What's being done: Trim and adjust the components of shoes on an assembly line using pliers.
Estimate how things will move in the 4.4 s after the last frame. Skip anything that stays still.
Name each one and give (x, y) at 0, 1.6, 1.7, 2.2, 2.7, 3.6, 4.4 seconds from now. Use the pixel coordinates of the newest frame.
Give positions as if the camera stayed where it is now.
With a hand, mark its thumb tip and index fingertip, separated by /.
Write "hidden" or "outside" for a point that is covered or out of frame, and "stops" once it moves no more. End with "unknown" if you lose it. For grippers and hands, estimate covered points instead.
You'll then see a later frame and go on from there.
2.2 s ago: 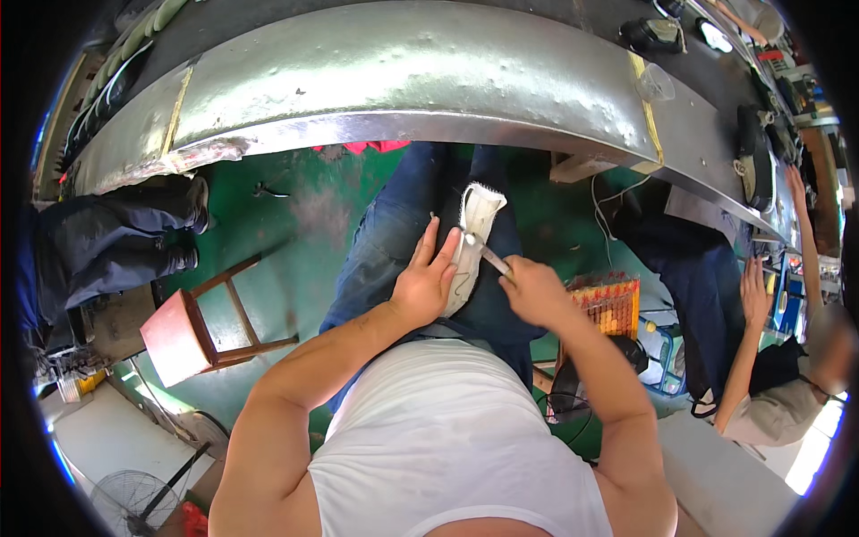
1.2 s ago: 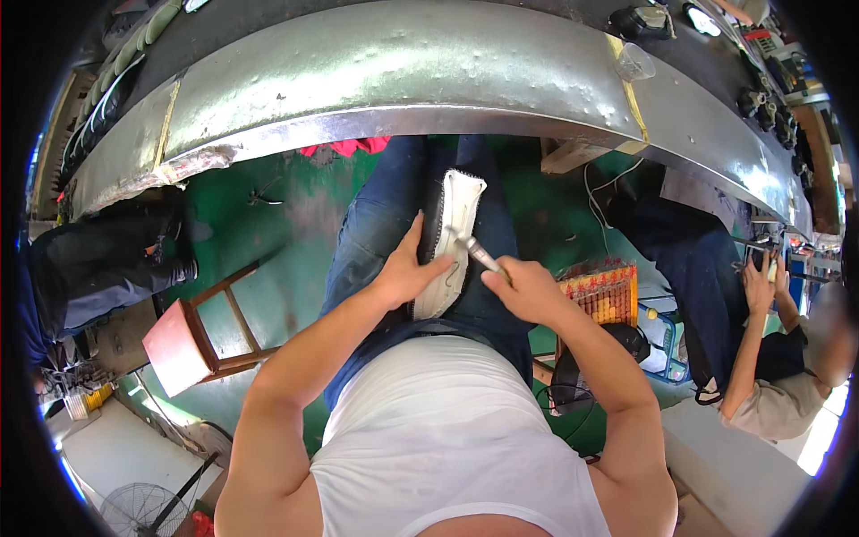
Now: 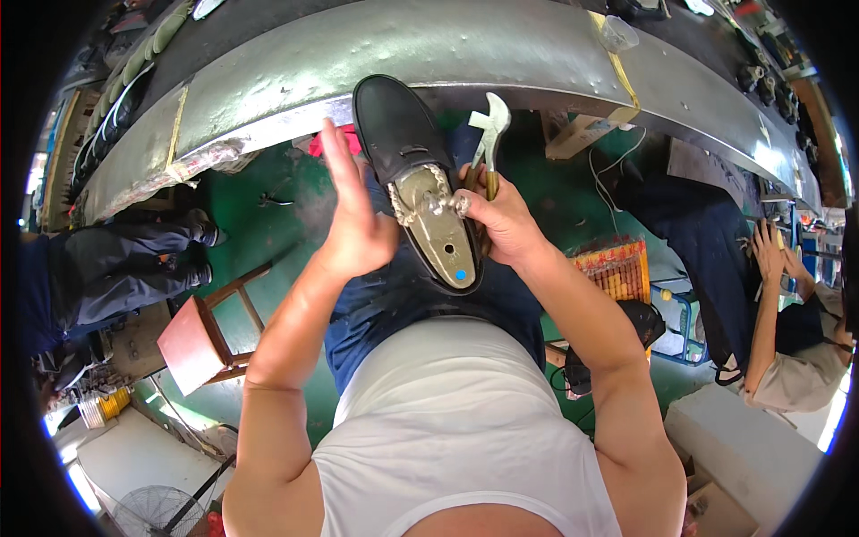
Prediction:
metal lasting pliers: (489, 145) (521, 57) (569, 17) (663, 53) (651, 53) (645, 111) (443, 205)
black shoe on a last: (419, 181) (297, 8) (308, 4) outside stops
black shoe on a last: hidden outside outside outside outside (423, 215) (411, 224)
left hand: (395, 204)/(325, 122) (283, 20)/(283, 39) (300, 14)/(288, 28) outside outside (432, 205)/(433, 159) (399, 189)/(396, 160)
right hand: (454, 193)/(457, 179) (546, 89)/(547, 63) (589, 49)/(593, 26) (668, 71)/(678, 65) (660, 73)/(668, 61) (625, 132)/(627, 128) (452, 231)/(464, 230)

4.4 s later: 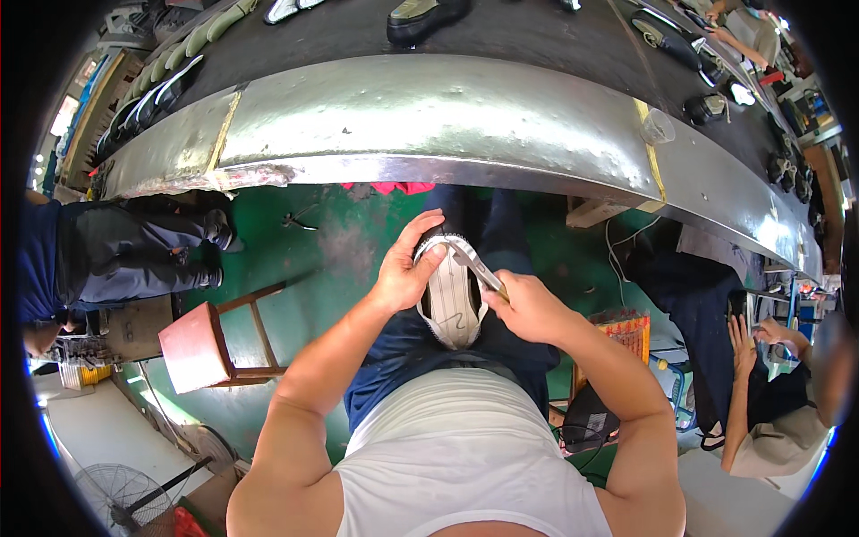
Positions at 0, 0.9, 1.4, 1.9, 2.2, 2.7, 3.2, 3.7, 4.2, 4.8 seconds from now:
metal lasting pliers: (479, 270) (507, 262) (525, 248) (501, 310) (490, 319) (479, 323) (509, 295) (500, 274) (487, 309) (551, 294)
black shoe on a last: (450, 285) (475, 321) (467, 283) (477, 294) (485, 297) (483, 287) (490, 284) (492, 285) (485, 288) (497, 263)
left hand: (441, 249)/(442, 220) (477, 354)/(462, 289) (466, 297)/(451, 259) (451, 296)/(469, 288) (449, 337)/(472, 282) (439, 278)/(452, 277) (464, 301)/(470, 268) (477, 310)/(491, 272) (462, 318)/(450, 281) (526, 241)/(507, 185)
right hand: (484, 295)/(494, 295) (486, 292)/(487, 277) (513, 253)/(509, 263) (510, 337)/(515, 319) (518, 338)/(512, 305) (504, 344)/(506, 330) (526, 320)/(532, 312) (507, 293)/(519, 293) (497, 328)/(506, 323) (541, 318)/(536, 312)

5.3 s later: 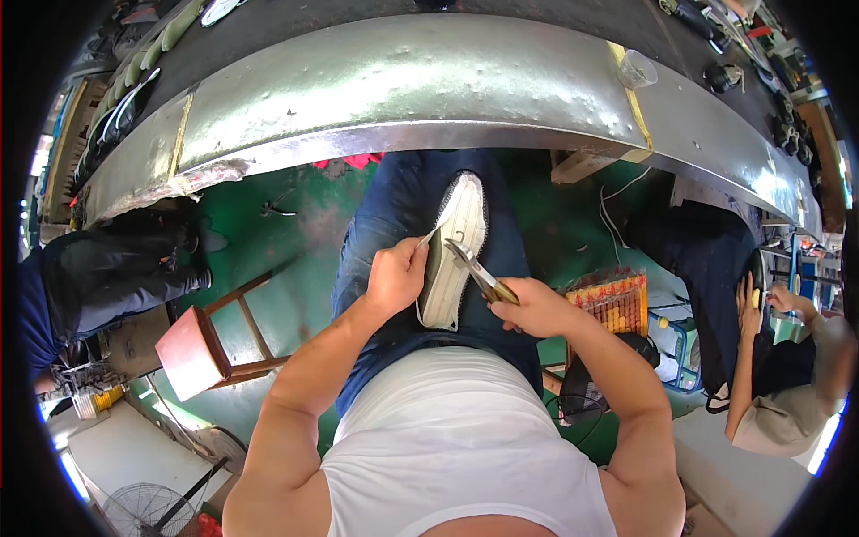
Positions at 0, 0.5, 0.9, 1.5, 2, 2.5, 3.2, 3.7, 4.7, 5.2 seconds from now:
metal lasting pliers: (479, 273) (483, 248) (464, 255) (472, 224) (467, 284) (486, 308) (488, 267) (663, 149) (687, 139) (677, 128)
black shoe on a last: (452, 251) (459, 253) (449, 250) (457, 257) (453, 254) (462, 255) (459, 248) (384, 151) outside outside
left hand: (424, 247)/(427, 240) (426, 227)/(425, 227) (439, 226)/(440, 211) (469, 230)/(439, 216) (460, 228)/(444, 219) (462, 270)/(437, 222) (455, 303)/(417, 246) (323, 197)/(349, 152) outside outside
right hand: (492, 306)/(489, 301) (501, 281)/(509, 283) (463, 284)/(473, 288) (485, 244)/(499, 253) (489, 303)/(490, 283) (507, 324)/(511, 310) (497, 302)/(501, 314) (652, 160)/(670, 147) (684, 153)/(699, 151) (676, 142)/(693, 140)

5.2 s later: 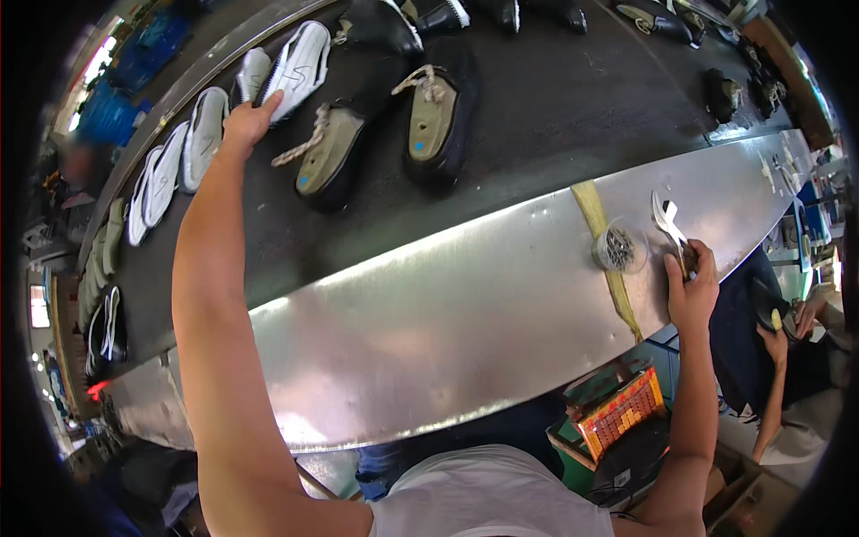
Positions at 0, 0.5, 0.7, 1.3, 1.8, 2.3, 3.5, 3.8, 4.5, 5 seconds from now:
metal lasting pliers: (672, 232) (667, 210) (688, 240) (510, 465) (476, 470) (471, 452) (517, 423) (495, 469) (478, 441) (475, 411)
black shoe on a last: (298, 68) (254, 351) (268, 459) (426, 488) (446, 469) (446, 464) (471, 432) stops
black shoe on a last: (251, 78) (201, 350) (208, 359) stops
left hand: (281, 91)/(248, 105) (239, 424)/(216, 410) (276, 394)/(219, 342) (408, 475)/(374, 446) (428, 468)/(413, 433) (425, 463)/(412, 437) (465, 476)/(438, 428) (475, 474)/(439, 433) (441, 443)/(432, 420) (468, 447)/(459, 419)
right hand: (673, 256)/(693, 242) (667, 235)/(688, 217) (674, 270)/(692, 251) (516, 492)/(514, 476) (488, 497)/(483, 487) (499, 470)/(500, 455) (515, 446)/(522, 439) (524, 481)/(516, 461) (512, 446)/(502, 434) (492, 442)/(500, 425)

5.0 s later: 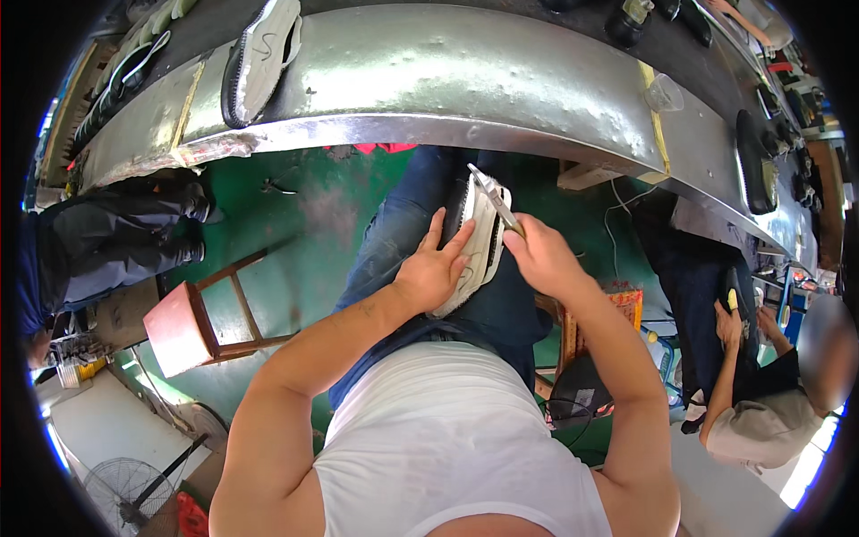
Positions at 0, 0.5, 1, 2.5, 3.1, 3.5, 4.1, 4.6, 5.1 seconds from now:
metal lasting pliers: (497, 203) (483, 265) (540, 266) (484, 262) (491, 222) (471, 245) (460, 300) (480, 309) (510, 263)
black shoe on a last: (471, 246) (468, 247) (472, 230) (465, 255) (468, 258) (463, 256) (459, 255) (466, 259) (456, 263)
left hand: (463, 259)/(468, 220) (449, 295)/(427, 232) (490, 222)/(483, 150) (454, 254)/(440, 215) (457, 255)/(470, 227) (454, 255)/(431, 216) (462, 248)/(443, 216) (447, 293)/(431, 250) (438, 286)/(435, 248)
right hand: (502, 243)/(511, 237) (496, 286)/(504, 286) (532, 291)/(525, 288) (482, 289)/(482, 285) (500, 247)/(498, 265) (484, 271)/(495, 275) (488, 323)/(495, 299) (497, 324)/(512, 328) (511, 292)/(508, 299)

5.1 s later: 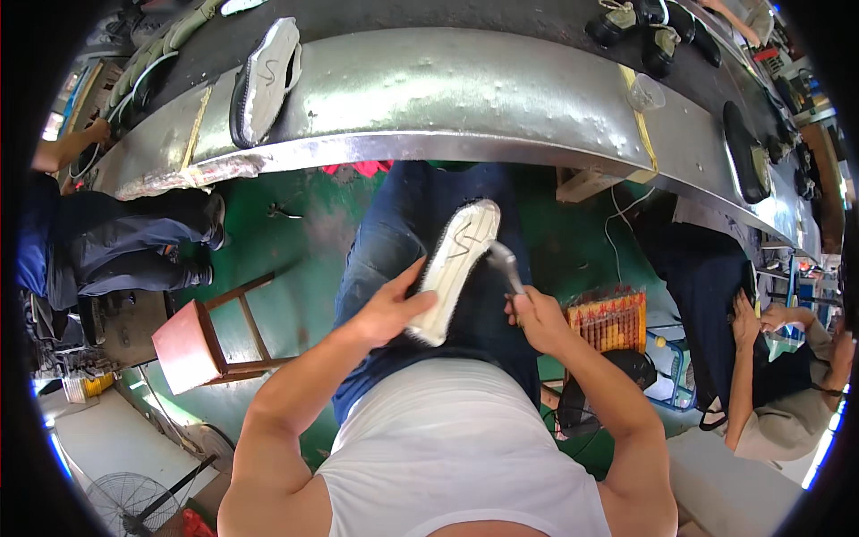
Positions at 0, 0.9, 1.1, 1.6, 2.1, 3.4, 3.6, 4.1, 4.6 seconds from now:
metal lasting pliers: (509, 271) (517, 270) (510, 268) (473, 226) (419, 233) (454, 247) (452, 245) (501, 279) (462, 213)
black shoe on a last: (452, 271) outside stops
black shoe on a last: (266, 82) (266, 82) (247, 90) (431, 268) (439, 267) (427, 269) (425, 270) (431, 271) (447, 286)
left hand: (437, 296)/(434, 260) (319, 6)/outside (264, 34)/(258, 52) (431, 249)/(418, 197) (438, 251)/(442, 192) (416, 223)/(415, 193) (411, 224)/(409, 193) (420, 253)/(409, 209) (449, 308)/(417, 248)
right hand: (510, 300)/(509, 307) (528, 281)/(514, 297) (520, 278)/(508, 295) (458, 278)/(478, 243) (464, 233)/(455, 203) (457, 276)/(460, 280) (457, 263)/(468, 259) (486, 312)/(485, 295) (449, 251)/(454, 234)

